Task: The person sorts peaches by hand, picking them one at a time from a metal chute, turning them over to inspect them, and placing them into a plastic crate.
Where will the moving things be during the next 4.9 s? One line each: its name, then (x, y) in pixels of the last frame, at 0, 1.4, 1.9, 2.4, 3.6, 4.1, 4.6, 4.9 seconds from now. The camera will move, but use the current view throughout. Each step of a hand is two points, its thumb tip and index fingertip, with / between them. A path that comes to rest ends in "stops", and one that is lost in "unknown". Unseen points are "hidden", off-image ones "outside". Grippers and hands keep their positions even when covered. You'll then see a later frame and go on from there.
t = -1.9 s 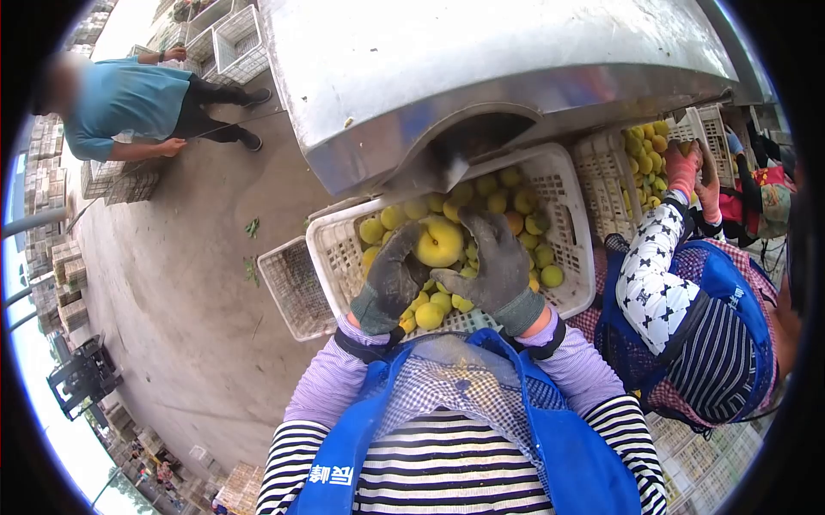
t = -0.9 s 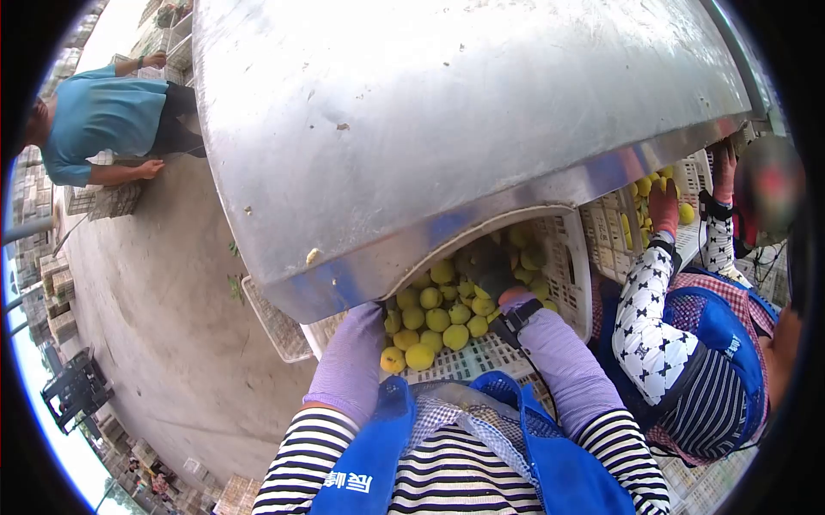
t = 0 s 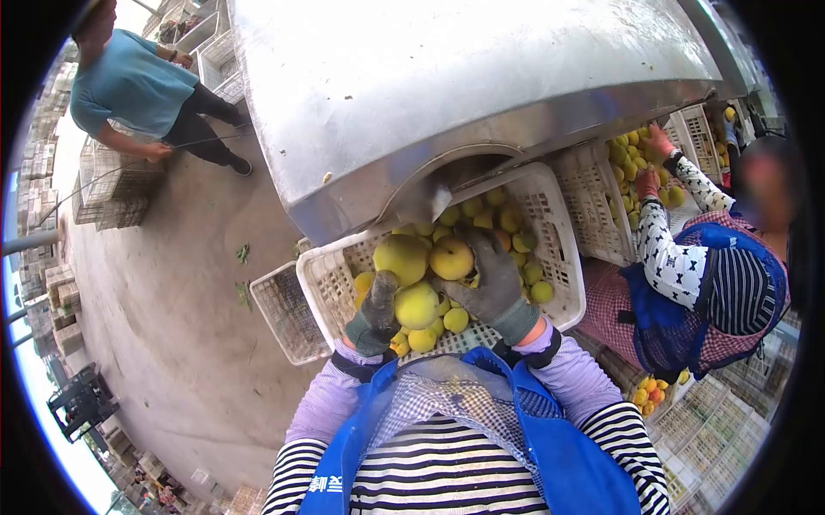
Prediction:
yellow-green peach: (401, 259) (502, 174) (493, 166) hidden hidden hidden hidden hidden
pale green peach: (416, 305) (493, 279) (482, 269) (478, 228) (495, 192) hidden hidden hidden
left hand: (382, 273)/(415, 253) (470, 227)/(473, 207) (456, 222)/(467, 208) (437, 203)/(462, 186) (488, 194)/(471, 174) (413, 245)/(385, 236) (395, 252)/(373, 235) (401, 254)/(382, 236)
right hand: (437, 282)/(459, 224) (490, 194)/(513, 146) (484, 177)/(503, 135) (473, 261)/(477, 198) (489, 215)/(511, 158) (470, 152)/(481, 138) (432, 247)/(437, 235) (442, 246)/(445, 231)

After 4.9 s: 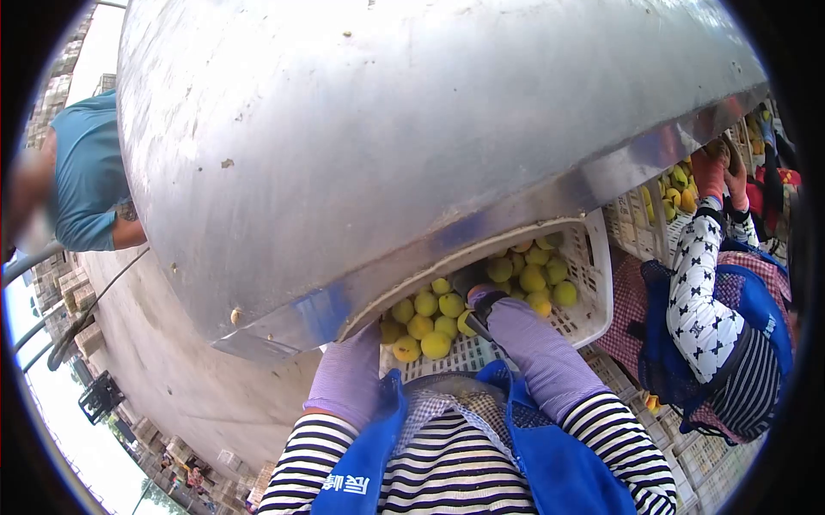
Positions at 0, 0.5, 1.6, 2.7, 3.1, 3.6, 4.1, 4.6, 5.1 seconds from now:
yellow-green peach: hidden (506, 261) (472, 312) (497, 167) hidden hidden hidden hidden hidden
yellow-green peach: hidden hidden (405, 286) (458, 250) (455, 195) (500, 243) hidden hidden hidden
yellow peach with red blush: hidden hidden (433, 343) (485, 310) (467, 270) (478, 309) (444, 331) (517, 240) (533, 236)
left hand: (401, 268)/(379, 246) (434, 243)/(423, 235) (362, 302)/(439, 258) (452, 267)/(481, 233) (450, 215)/(456, 171) (485, 259)/(488, 212) (435, 299)/(436, 257) (479, 224)/(498, 194) (520, 213)/(523, 201)
right hand: (446, 261)/(449, 242) (505, 281)/(496, 238) (477, 342)/(482, 250) (486, 193)/(516, 145) (474, 127)/(500, 84) (500, 292)/(519, 186) (455, 216)/(483, 166) (506, 276)/(527, 193) (540, 271)/(550, 186)

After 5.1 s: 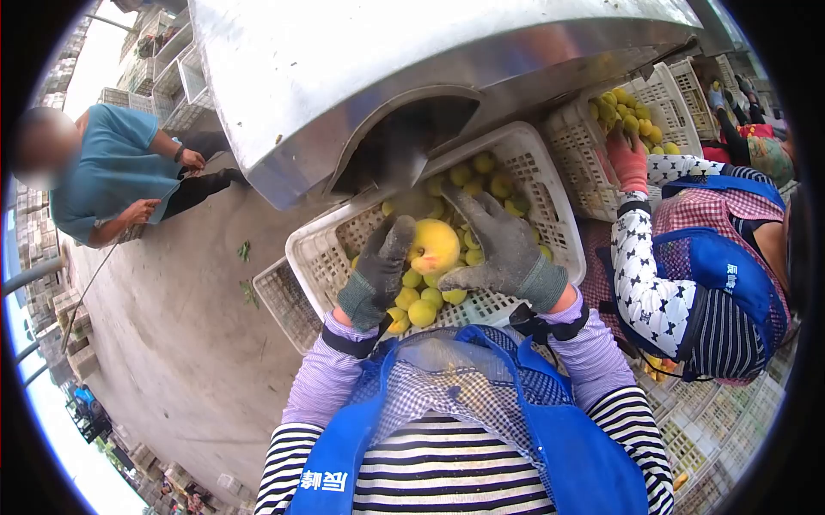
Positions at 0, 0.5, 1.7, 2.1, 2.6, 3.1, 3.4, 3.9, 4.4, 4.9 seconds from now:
yellow peach with red blush: (433, 246) (378, 139) hidden hidden hidden hidden hidden hidden hidden hidden
golden yellow peach: hidden hidden (500, 259) (471, 282) (480, 299) (475, 294) (422, 202) hidden hidden hidden
green peach: hidden hidden hidden (410, 286) (426, 323) (421, 329) (382, 307) (407, 301) (417, 291) hidden
orange-yellow peach: (396, 321) (396, 321) (396, 321) (404, 322) (420, 337) (424, 333) (405, 323) (411, 316) (415, 315) (416, 310)
left hand: (414, 228)/(427, 214) (342, 167)/(346, 152) (403, 286)/(384, 270) (390, 293)/(419, 271) (393, 338)/(441, 300) (391, 354)/(424, 293) (354, 334)/(381, 281) (398, 320)/(385, 273) (406, 308)/(389, 271) (385, 294)/(388, 265)
right hand: (440, 277)/(448, 198) (368, 169)/(398, 107) (494, 279)/(497, 242) (489, 307)/(461, 251) (472, 334)/(479, 270) (467, 319)/(490, 256) (412, 229)/(439, 171) (414, 334)/(406, 261) (419, 324)/(432, 263) (399, 193)/(410, 161)

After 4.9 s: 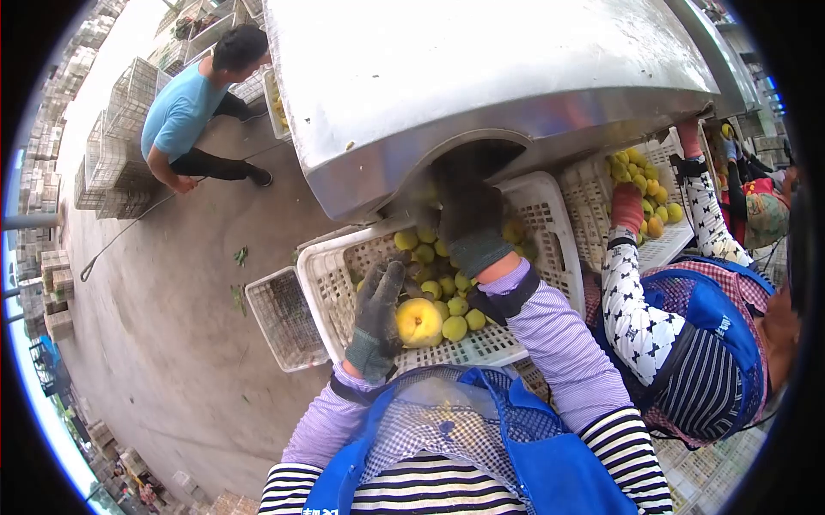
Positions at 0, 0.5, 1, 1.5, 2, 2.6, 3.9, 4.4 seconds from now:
orange-yellow peach: (418, 322) (393, 294) (419, 271) hidden hidden hidden hidden hidden
left hand: (401, 273)/(406, 252) (398, 290)/(378, 251) (385, 275)/(394, 260) (402, 286)/(383, 275) (412, 280)/(396, 263) (419, 295)/(421, 273) (389, 285)/(406, 269) (391, 285)/(414, 268)
right hand: (426, 199)/(439, 174) (393, 321)/(402, 255) (407, 300)/(428, 246) (439, 210)/(461, 184) (468, 294)/(464, 275) (454, 313)/(457, 269) (419, 327)/(419, 273) (425, 318)/(439, 262)

